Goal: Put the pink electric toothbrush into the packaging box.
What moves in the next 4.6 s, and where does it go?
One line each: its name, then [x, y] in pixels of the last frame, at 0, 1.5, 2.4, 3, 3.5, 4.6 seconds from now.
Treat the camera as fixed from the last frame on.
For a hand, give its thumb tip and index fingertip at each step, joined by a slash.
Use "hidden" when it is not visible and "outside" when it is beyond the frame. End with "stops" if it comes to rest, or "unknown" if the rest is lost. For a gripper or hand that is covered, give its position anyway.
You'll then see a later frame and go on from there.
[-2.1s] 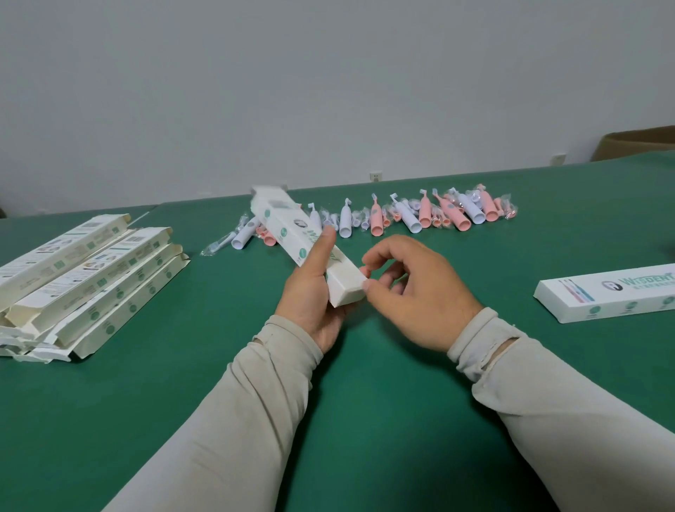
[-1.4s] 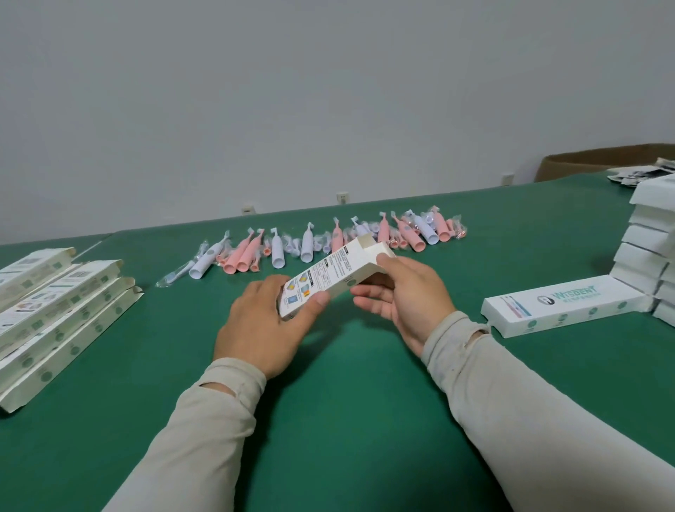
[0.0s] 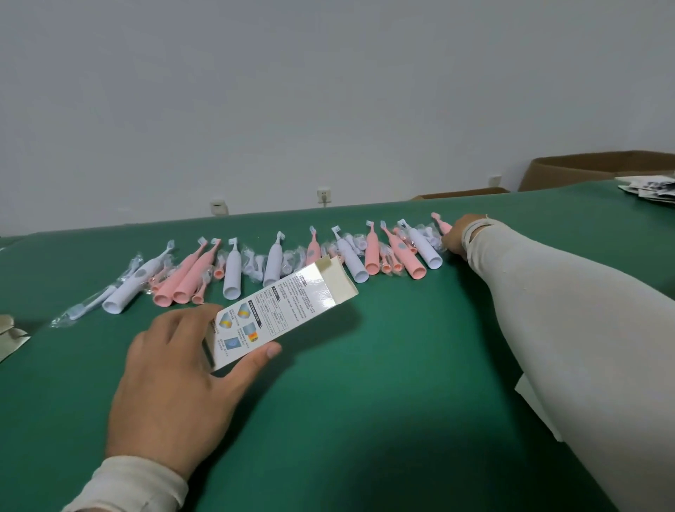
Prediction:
white toothbrush packaging box: [280, 311] [223, 325] [246, 342] [268, 361] [280, 374] [280, 364]
pink electric toothbrush: [448, 230] [346, 404] [424, 392] [466, 307] [403, 359] [357, 354]
wrapped pink brush head: hidden [390, 372] [409, 423] stops
wrapped pink brush head: hidden [365, 398] [388, 453] stops
left hand: [269, 349]/[224, 316] [206, 374]/[163, 337] [224, 394]/[179, 338] [241, 420]/[212, 352] [258, 432]/[226, 342] [240, 416]/[215, 356]
right hand: [447, 233]/[457, 220] [386, 357]/[379, 330] [413, 328]/[416, 338] [487, 271]/[498, 286] [389, 325]/[402, 330] [381, 347]/[380, 308]

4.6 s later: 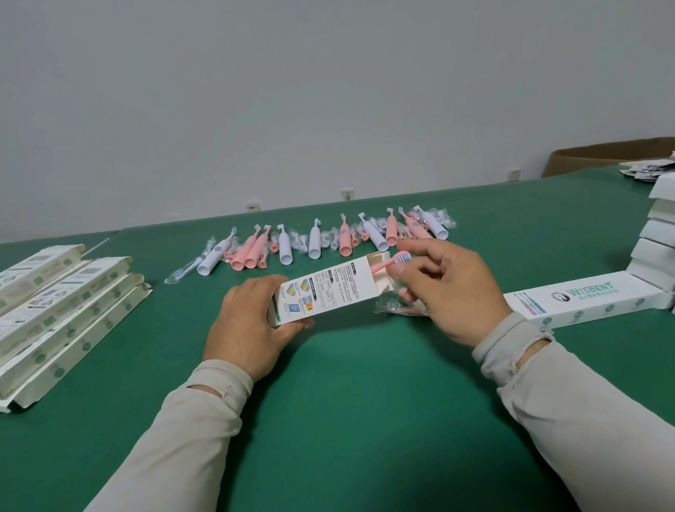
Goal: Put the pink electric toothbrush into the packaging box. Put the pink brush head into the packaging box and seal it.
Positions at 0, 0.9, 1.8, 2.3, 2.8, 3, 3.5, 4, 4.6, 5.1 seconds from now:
white toothbrush packaging box: [330, 288] [330, 287] [318, 281] [320, 281] [315, 279] [317, 279] [326, 286] [326, 288] [334, 291] [332, 291]
pink electric toothbrush: [380, 266] [382, 282] hidden hidden hidden hidden hidden hidden hidden hidden
wrapped pink brush head: [407, 296] [407, 296] [407, 296] [423, 249] [399, 300] [406, 278] [387, 253] [389, 270] [397, 269] [396, 285]
wrapped pink brush head: [401, 308] [401, 308] [401, 308] [411, 265] [396, 324] stops
left hand: [307, 318]/[290, 283] [311, 315]/[292, 283] [293, 310]/[273, 281] [297, 311]/[277, 283] [295, 307]/[274, 284] [296, 309]/[276, 284] [307, 314]/[288, 286] [309, 316]/[287, 287] [308, 317]/[291, 282] [310, 318]/[293, 285]
right hand: [394, 265]/[394, 245] [389, 278]/[383, 277] [411, 279]/[408, 277] [425, 257]/[427, 248] [408, 297]/[408, 306] [413, 283]/[412, 288] [396, 260]/[397, 265] [397, 275]/[390, 268] [404, 261]/[398, 260] [398, 283]/[389, 272]

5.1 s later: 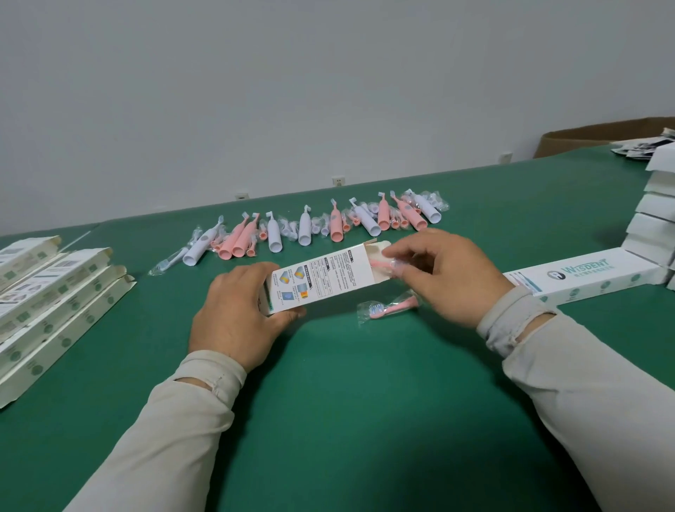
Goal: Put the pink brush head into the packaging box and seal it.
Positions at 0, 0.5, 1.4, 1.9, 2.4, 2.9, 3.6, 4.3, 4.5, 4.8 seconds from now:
wrapped pink brush head: [390, 308] [390, 308] [383, 319] [405, 253] [385, 249] hidden hidden hidden hidden hidden
right hand: [390, 266]/[380, 255] [379, 261]/[385, 261] [380, 313]/[379, 311] [409, 229]/[417, 221] [395, 247]/[398, 246] [382, 264]/[372, 262] [386, 272]/[370, 243] [381, 256]/[373, 237] [382, 252]/[383, 235] [383, 255]/[377, 253]

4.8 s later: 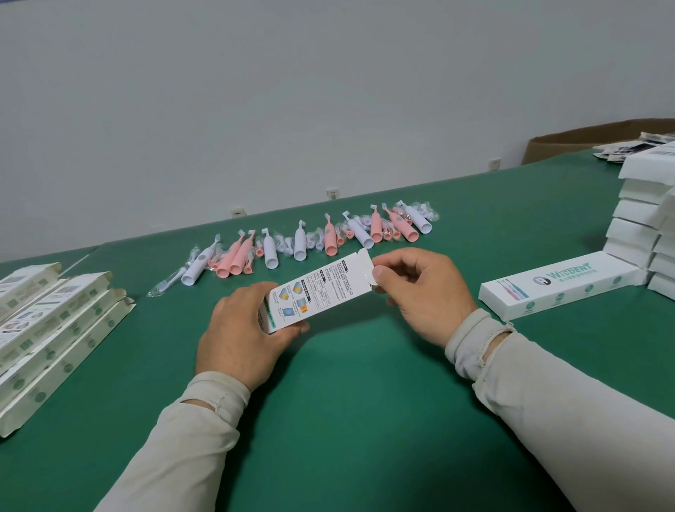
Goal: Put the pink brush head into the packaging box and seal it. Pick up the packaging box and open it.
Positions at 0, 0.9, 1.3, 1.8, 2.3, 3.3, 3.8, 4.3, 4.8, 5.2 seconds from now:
white toothbrush packaging box: [319, 290] [314, 294] [334, 290] [421, 275] [606, 271] [553, 269] stops
white toothbrush packaging box: [44, 312] [44, 312] [44, 312] [44, 312] [44, 312] [44, 312] [2, 335] [23, 335] [289, 266] [326, 256]
left hand: [304, 321]/[284, 291] [306, 322]/[284, 291] [296, 333]/[284, 290] [371, 313]/[359, 283] [532, 289]/[508, 259] [253, 324]/[245, 318] [43, 339]/outside [26, 357]/[5, 342] [280, 274]/[303, 264] [331, 276]/[347, 280]
right hand: [375, 269]/[369, 267] [364, 276]/[356, 272] [386, 268]/[381, 265] [476, 234]/[470, 242] [465, 322]/[466, 322] [327, 311]/[331, 310] [320, 320]/[316, 323] [318, 324]/[318, 334] [315, 287]/[310, 306] [331, 306]/[318, 310]

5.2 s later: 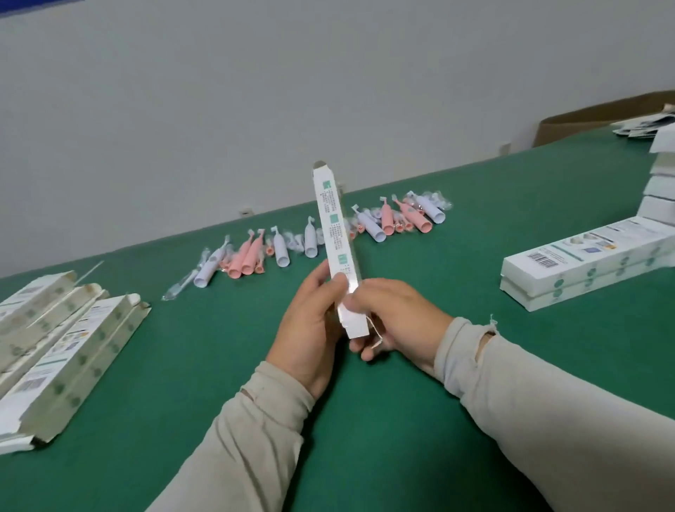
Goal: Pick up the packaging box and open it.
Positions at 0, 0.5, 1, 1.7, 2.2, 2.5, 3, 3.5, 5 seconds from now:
white toothbrush packaging box: [340, 251] [283, 297] [265, 301] [271, 289] [271, 292] [270, 292] [282, 275] [355, 272] [344, 285]
left hand: [345, 272]/[361, 275] [284, 259]/[314, 276] [256, 262]/[292, 265] [308, 265]/[330, 270] [298, 264]/[318, 271] [297, 267]/[311, 266] [304, 261]/[331, 275] [327, 315]/[318, 288] [342, 307]/[308, 288]
right hand: [346, 303]/[333, 307] [327, 299]/[329, 323] [331, 312]/[332, 309] [323, 316]/[331, 318] [325, 312]/[326, 309] [322, 313]/[322, 313] [342, 287]/[349, 281] [406, 215]/[388, 227] [390, 279]/[363, 232]

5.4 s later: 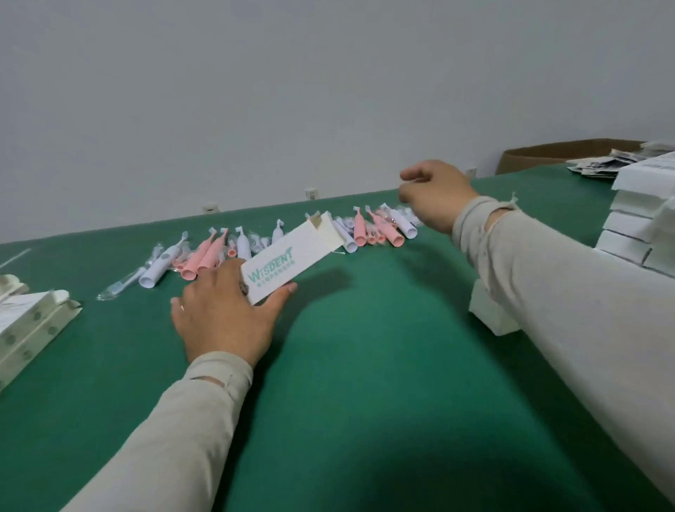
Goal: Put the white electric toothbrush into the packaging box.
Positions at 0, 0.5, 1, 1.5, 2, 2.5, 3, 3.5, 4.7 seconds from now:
white toothbrush packaging box: [292, 259] [292, 262] [291, 263] [288, 255] [241, 265] [246, 264] [263, 282] [278, 293] [292, 299]
white electric toothbrush: [402, 223] [402, 223] [412, 218] [423, 184] [330, 312] [382, 280] [393, 233] [350, 270] [347, 291]
wrapped white brush heads: [412, 216] hidden hidden hidden [326, 299] [355, 320] stops
left hand: [291, 283]/[248, 272] [292, 279]/[254, 271] [294, 279]/[260, 267] [289, 271]/[250, 265] [227, 308]/[191, 281] [230, 310]/[197, 278] [243, 319]/[214, 278] [259, 326]/[232, 281] [278, 334]/[245, 284]
right hand: [401, 190]/[398, 172] [404, 217]/[390, 208] [409, 220]/[406, 208] [427, 190]/[438, 196] [338, 325]/[342, 305] [372, 269]/[390, 284] [382, 245]/[391, 227] [364, 267]/[363, 250] [349, 291]/[340, 290]

